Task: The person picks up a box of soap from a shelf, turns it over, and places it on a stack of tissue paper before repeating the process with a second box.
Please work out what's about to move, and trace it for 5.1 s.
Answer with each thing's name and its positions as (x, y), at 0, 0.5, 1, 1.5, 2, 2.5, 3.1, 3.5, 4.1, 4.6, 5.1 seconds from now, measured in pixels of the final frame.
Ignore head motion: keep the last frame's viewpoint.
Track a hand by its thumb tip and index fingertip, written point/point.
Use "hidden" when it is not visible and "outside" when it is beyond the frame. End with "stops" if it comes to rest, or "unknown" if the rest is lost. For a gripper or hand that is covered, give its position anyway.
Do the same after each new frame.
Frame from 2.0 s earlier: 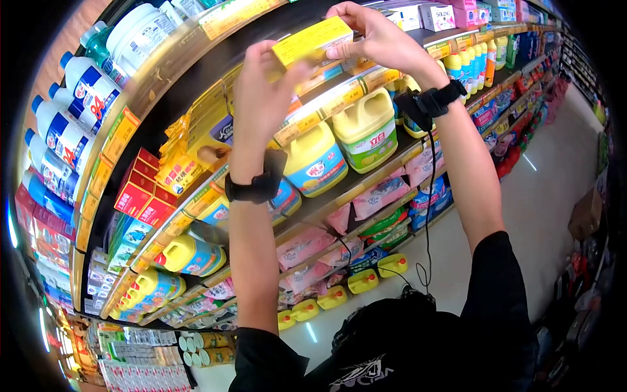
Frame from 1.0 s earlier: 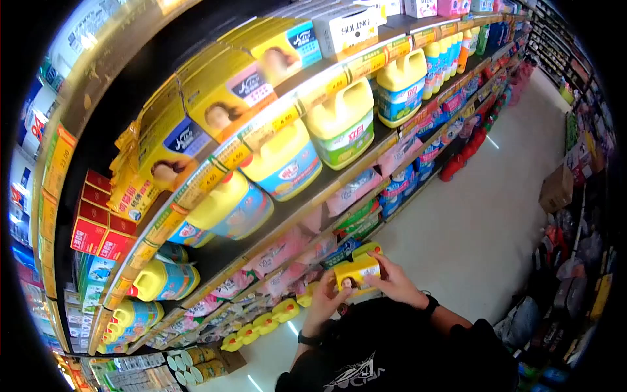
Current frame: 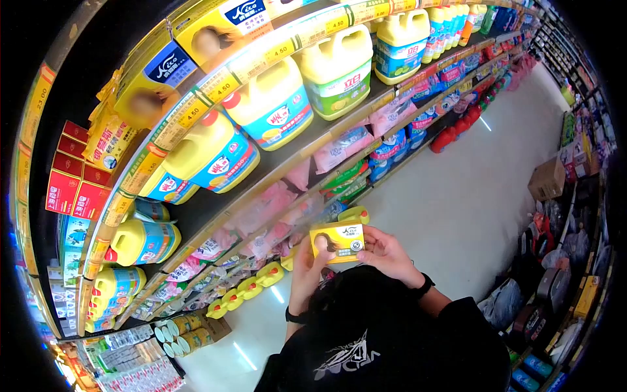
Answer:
yellow soap box: (337, 241) (325, 246) (329, 244) (345, 241) (347, 254) (314, 300) (284, 341) (280, 359) (273, 371) (258, 366) (248, 356)
left hand: (328, 250)/(322, 232) (321, 258)/(308, 237) (331, 257)/(314, 240) (351, 253)/(327, 239) (354, 267)/(332, 254) (320, 310)/(298, 300) (294, 347)/(274, 341) (290, 364)/(271, 360) (282, 375)/(267, 373) (269, 369)/(255, 368) (257, 359)/(245, 360)
right hand: (358, 255)/(353, 225) (347, 262)/(341, 226) (353, 255)/(346, 225) (367, 243)/(354, 223) (366, 257)/(357, 239) (330, 306)/(323, 286) (296, 345)/(290, 327) (291, 364)/(283, 348) (282, 372)/(273, 358) (263, 368)/(254, 355) (254, 355)/(246, 343)

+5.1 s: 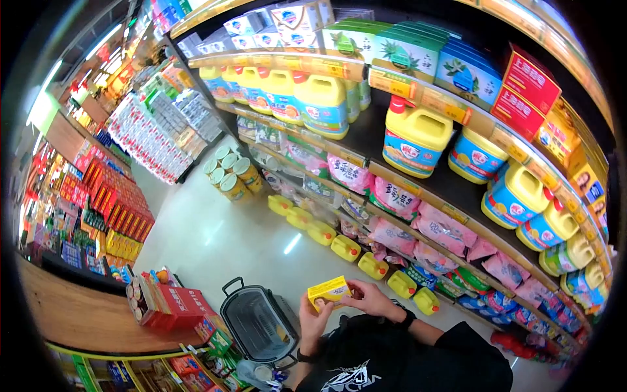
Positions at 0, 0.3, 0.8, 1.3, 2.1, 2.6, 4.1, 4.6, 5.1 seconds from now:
yellow soap box: (329, 293) (330, 288) (332, 288) (331, 297) (308, 296) (295, 298) (257, 311) (268, 289) (265, 272)
left hand: (332, 304)/(318, 290) (334, 298)/(318, 287) (338, 297)/(321, 289) (335, 306)/(318, 300) (311, 306)/(294, 299) (297, 308)/(282, 300) (259, 319)/(247, 312) (270, 297)/(259, 290) (264, 278)/(254, 272)
right hand: (342, 301)/(343, 284) (344, 294)/(342, 279) (348, 291)/(342, 278) (345, 299)/(338, 288) (321, 300)/(315, 289) (308, 302)/(304, 289) (268, 314)/(268, 302) (278, 293)/(278, 283) (275, 274)/(274, 265)

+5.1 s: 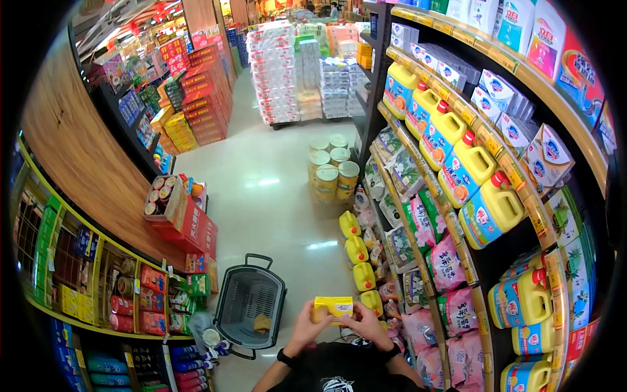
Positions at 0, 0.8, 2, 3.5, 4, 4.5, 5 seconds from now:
yellow soap box: (333, 310) (344, 286) (344, 276) (289, 246) (285, 242) (294, 220) (297, 209)
left hand: (331, 318)/(323, 302) (345, 294)/(334, 279) (343, 282)/(328, 270) (288, 252)/(279, 243) (283, 246)/(275, 239) (291, 221)/(284, 216) (295, 210)/(289, 205)
right hand: (341, 319)/(343, 308) (353, 296)/(353, 284) (352, 285)/(350, 275) (296, 251)/(297, 246) (290, 247)/(291, 241) (301, 227)/(302, 222) (303, 214)/(306, 211)

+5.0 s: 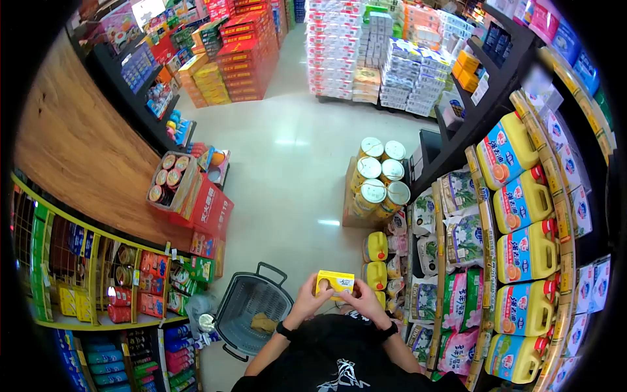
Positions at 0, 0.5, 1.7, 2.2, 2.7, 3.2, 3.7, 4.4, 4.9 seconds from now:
yellow soap box: (335, 284) (344, 264) (358, 240) (341, 228) (311, 217) (306, 202) (320, 145) (312, 131) (274, 104)
left hand: (332, 291)/(326, 275) (343, 271)/(334, 258) (356, 247)/(347, 235) (341, 234)/(332, 222) (311, 223)/(303, 214) (306, 206)/(298, 198) (319, 150)/(311, 144) (309, 136)/(303, 133) (271, 101)/(269, 101)
right hand: (341, 294)/(344, 284) (352, 272)/(354, 264) (367, 246)/(367, 239) (349, 236)/(353, 229) (319, 223)/(324, 216) (311, 205)/(317, 200) (324, 145)/(329, 147) (315, 129)/(320, 128) (275, 108)/(283, 109)

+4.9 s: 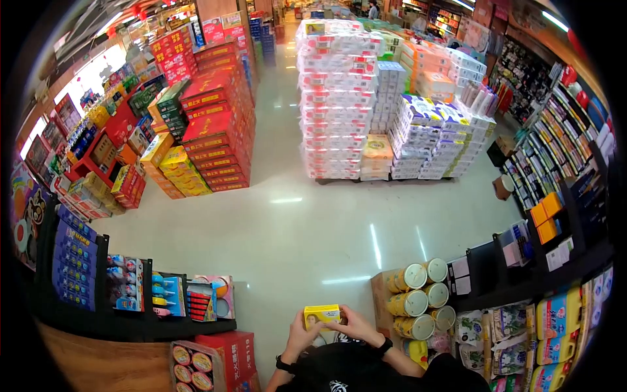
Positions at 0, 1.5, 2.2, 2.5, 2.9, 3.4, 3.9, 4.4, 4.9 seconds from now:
yellow soap box: (322, 317) (315, 166) (320, 58) (323, 25) (318, 19) (315, 35) (312, 35) (315, 35) hidden
left hand: (322, 322)/(312, 311) (310, 153)/(307, 150) (304, 43)/(303, 37) (310, 17)/(307, 10) (313, 14)/(309, 5) (307, 20)/(311, 22) (303, 20)/(307, 22) (287, 92)/(285, 93) (298, 122)/(294, 121)
right hand: (329, 325)/(333, 312) (316, 147)/(322, 145) (311, 44)/(316, 34) (317, 18)/(321, 9) (318, 14)/(322, 8) (320, 23)/(320, 24) (323, 20)/(322, 24) (334, 79)/(332, 79) (298, 118)/(296, 121)

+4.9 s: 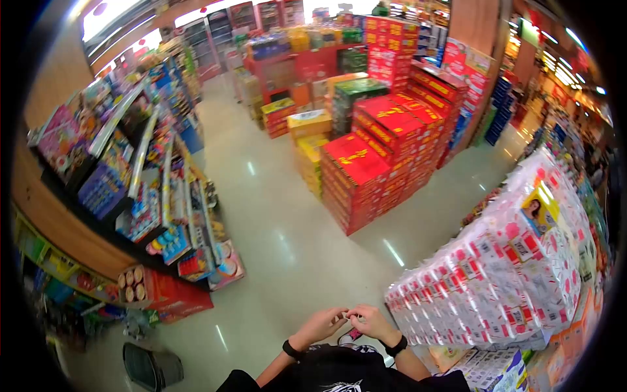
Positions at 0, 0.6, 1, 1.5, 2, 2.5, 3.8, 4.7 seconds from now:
left hand: (347, 320)/(349, 311) (242, 362)/(242, 354) (206, 365)/(205, 359) (177, 347)/(175, 345) (167, 366)/(166, 364) outside outside unknown
right hand: (351, 317)/(349, 315) (245, 361)/(244, 357) (213, 362)/(213, 361) (182, 341)/(183, 341) (175, 349)/(177, 349) (150, 386)/(150, 387) outside unknown

